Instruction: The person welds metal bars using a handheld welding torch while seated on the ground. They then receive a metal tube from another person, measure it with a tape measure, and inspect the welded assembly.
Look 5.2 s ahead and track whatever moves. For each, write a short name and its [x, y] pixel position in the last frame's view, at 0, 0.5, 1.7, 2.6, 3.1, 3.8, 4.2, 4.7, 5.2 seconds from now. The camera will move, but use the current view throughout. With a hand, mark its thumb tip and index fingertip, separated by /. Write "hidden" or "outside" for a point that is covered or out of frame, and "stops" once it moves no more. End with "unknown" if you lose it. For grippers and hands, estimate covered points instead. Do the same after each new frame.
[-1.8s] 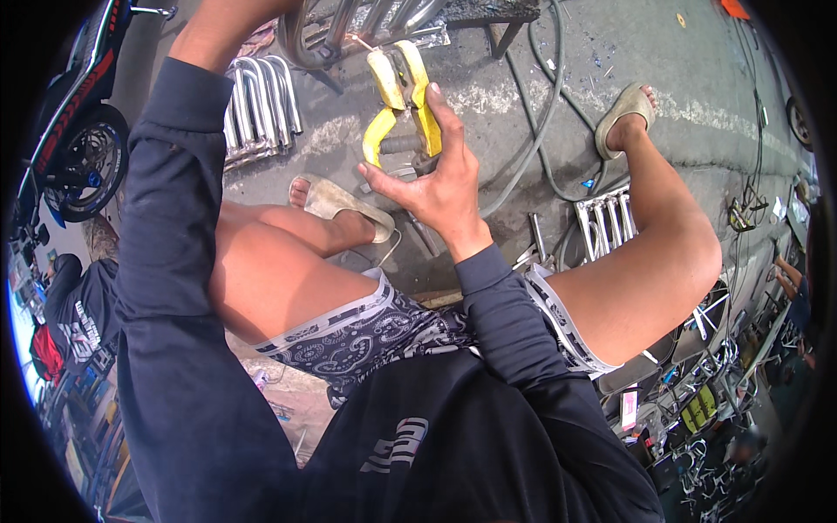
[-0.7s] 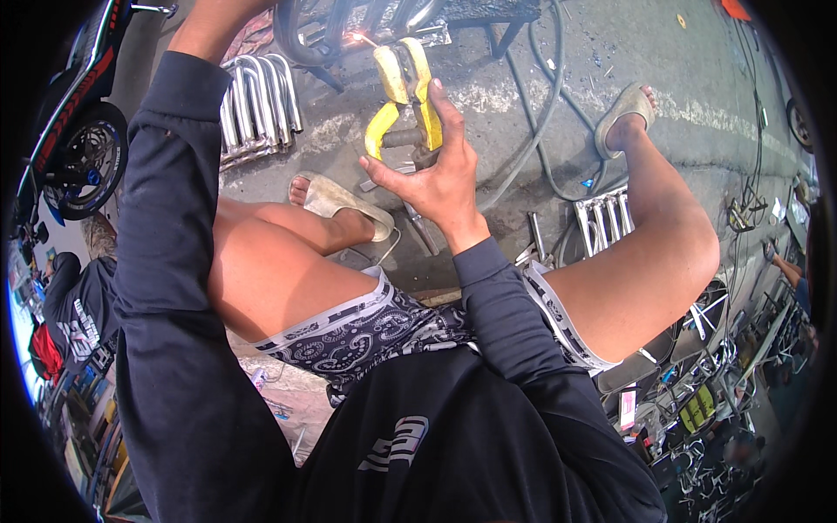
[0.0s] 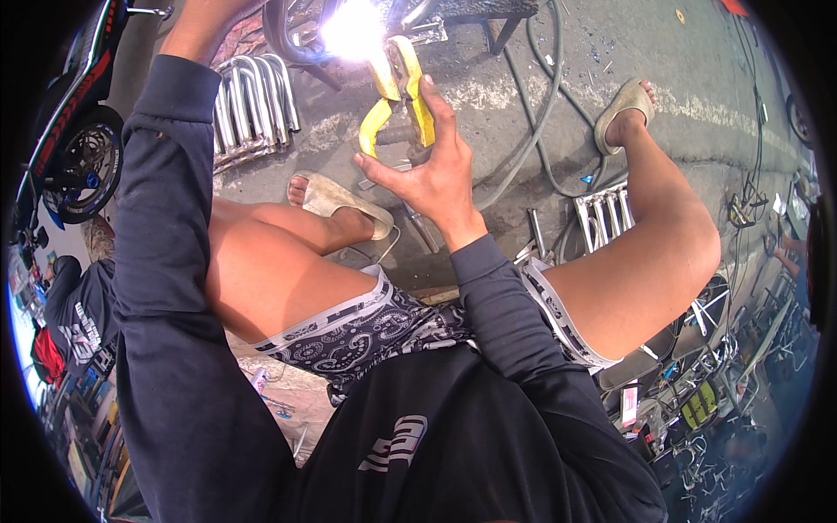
yellow welding electrode holder: [404, 110] [408, 109] [452, 97] [409, 105] [410, 96] [423, 108] [414, 102] stops
welded steel tube rack: [333, 16] [343, 17] [345, 18] [376, 3] [372, 0] [372, 11] [375, 5] stops
right hand: [362, 165]/[427, 80] [364, 164]/[432, 81] [432, 125]/[467, 78] [402, 143]/[431, 105] [402, 135]/[432, 94] [421, 142]/[447, 101] [409, 138]/[433, 98] [413, 131]/[435, 90] [409, 139]/[434, 94]

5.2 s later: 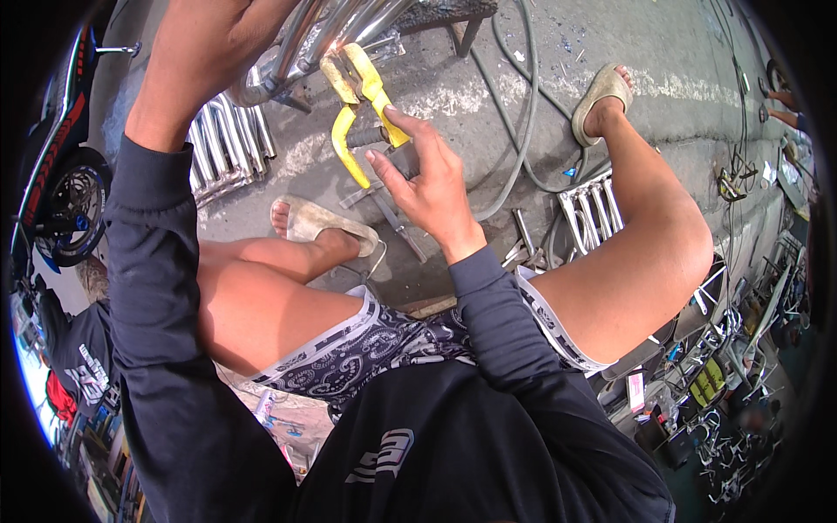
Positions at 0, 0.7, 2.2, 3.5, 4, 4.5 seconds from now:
yellow welding electrode holder: [374, 119] [383, 113] [540, 475] [510, 193] [490, 198] [484, 207]
welded steel tube rack: [320, 31] [312, 29] [305, 25] outside hidden hidden
right hand: [375, 159]/[395, 111] [375, 153]/[395, 106] [425, 217]/[503, 136] [403, 134]/[467, 110] [419, 136]/[476, 113] [429, 133]/[482, 114]

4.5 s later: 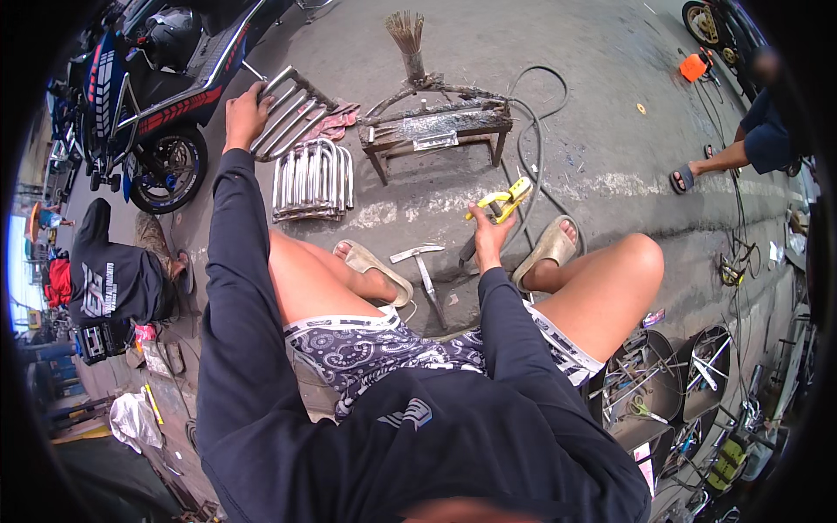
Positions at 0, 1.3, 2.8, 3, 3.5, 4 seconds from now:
yellow welding electrode holder: [494, 212] [480, 204] [472, 218] stops
welded steel tube rack: [286, 114] [317, 167] stops
long steel tube with bent end: hidden hidden hidden hidden [783, 182] [767, 238]
left hand: [271, 96]/[266, 84] [320, 102]/[316, 86] [433, 111]/[442, 85] [433, 112]/[439, 88] [445, 112]/[452, 91] [458, 122]/[469, 102]
right hand: [471, 205]/[509, 203] [452, 210]/[488, 208] unknown

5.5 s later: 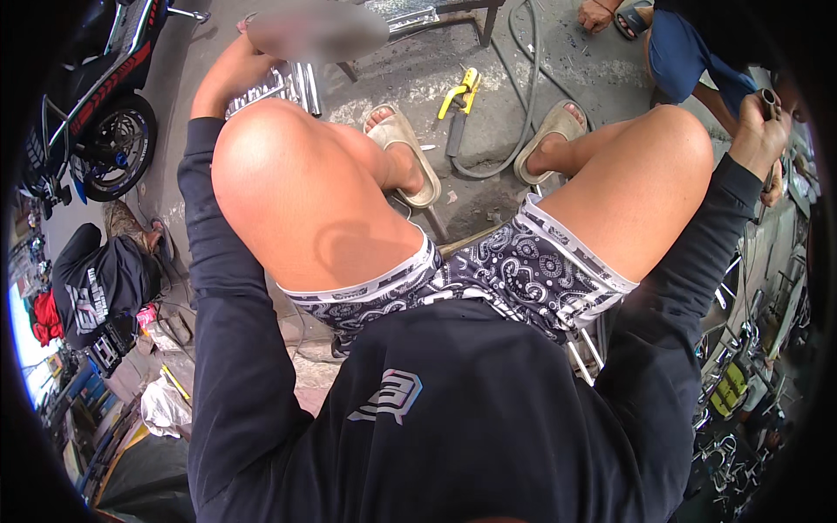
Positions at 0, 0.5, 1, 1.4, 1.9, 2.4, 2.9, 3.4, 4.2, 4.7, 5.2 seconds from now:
long steel tube with bent end: [772, 107] [755, 128] [745, 156] [740, 158] [738, 164] [736, 159] [737, 160] [738, 164] stops
left hand: [289, 48]/[288, 55] [418, 124]/[410, 115] [444, 158]/[428, 139] [480, 140]/[466, 123] [477, 167]/[461, 147] [356, 270]/[343, 248] [336, 251]/[329, 231] [333, 245]/[329, 235] [321, 296]/[328, 277] [316, 281]/[321, 268] [318, 285]/[318, 274]

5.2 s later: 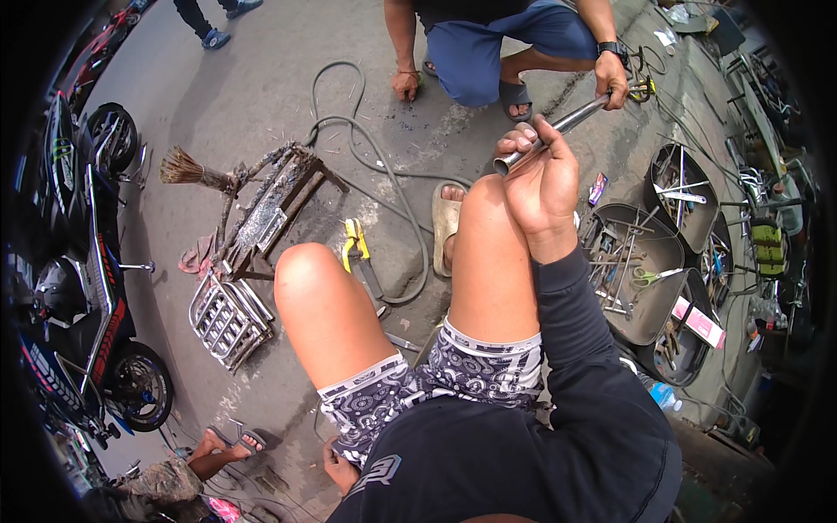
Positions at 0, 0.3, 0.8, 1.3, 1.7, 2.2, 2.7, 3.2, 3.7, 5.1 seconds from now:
long steel tube with bent end: [560, 128] [563, 131] [571, 133] [564, 137] [571, 133] [568, 132] [561, 131] [551, 129] [540, 130] [427, 178]
left hand: [342, 445]/[338, 438] [342, 444]/[330, 431] [341, 445]/[337, 430] [265, 283]/[257, 258] [374, 308]/[369, 281] [363, 286]/[358, 262] [374, 287]/[373, 264] [377, 236]/[375, 209] [429, 170]/[421, 156] [154, 247]/[165, 247]
right hand: [543, 123]/[543, 124] [547, 126]/[544, 123] [552, 125]/[547, 127] [553, 125]/[550, 147] [568, 123]/[559, 139] [562, 124]/[553, 129] [541, 121]/[538, 130] [515, 129]/[510, 129] [456, 138]/[452, 143] [610, 171]/[596, 154]

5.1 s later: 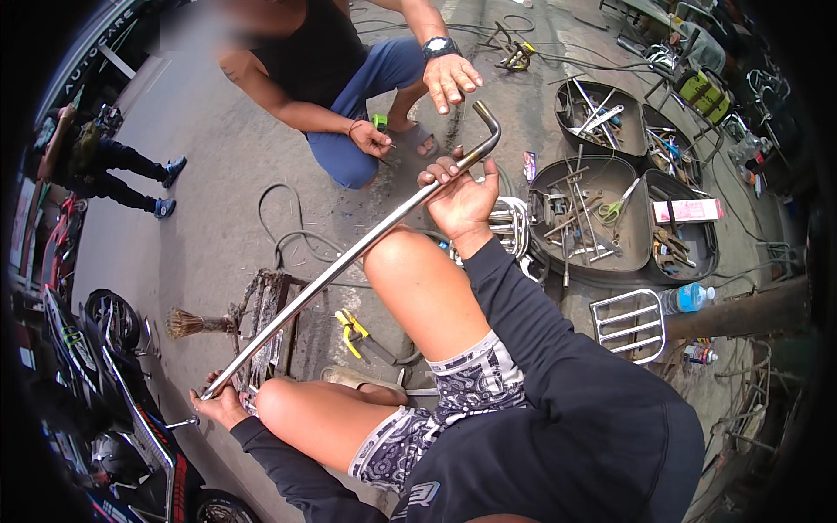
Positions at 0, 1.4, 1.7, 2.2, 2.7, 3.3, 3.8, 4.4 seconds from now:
long steel tube with bent end: [353, 254] [352, 264] [346, 268] [348, 269] [358, 273] [319, 302] [329, 289] [330, 296]
left hand: [186, 396]/[195, 393] [208, 407]/[217, 405] [209, 407]/[218, 405] [209, 422]/[213, 404] [208, 414]/[216, 400] [222, 404]/[228, 384] stops
right hand: [486, 155]/[460, 151] [483, 147]/[453, 153] [484, 145]/[455, 152] [490, 143]/[462, 151] [513, 148]/[480, 157] [513, 128]/[486, 138] unknown

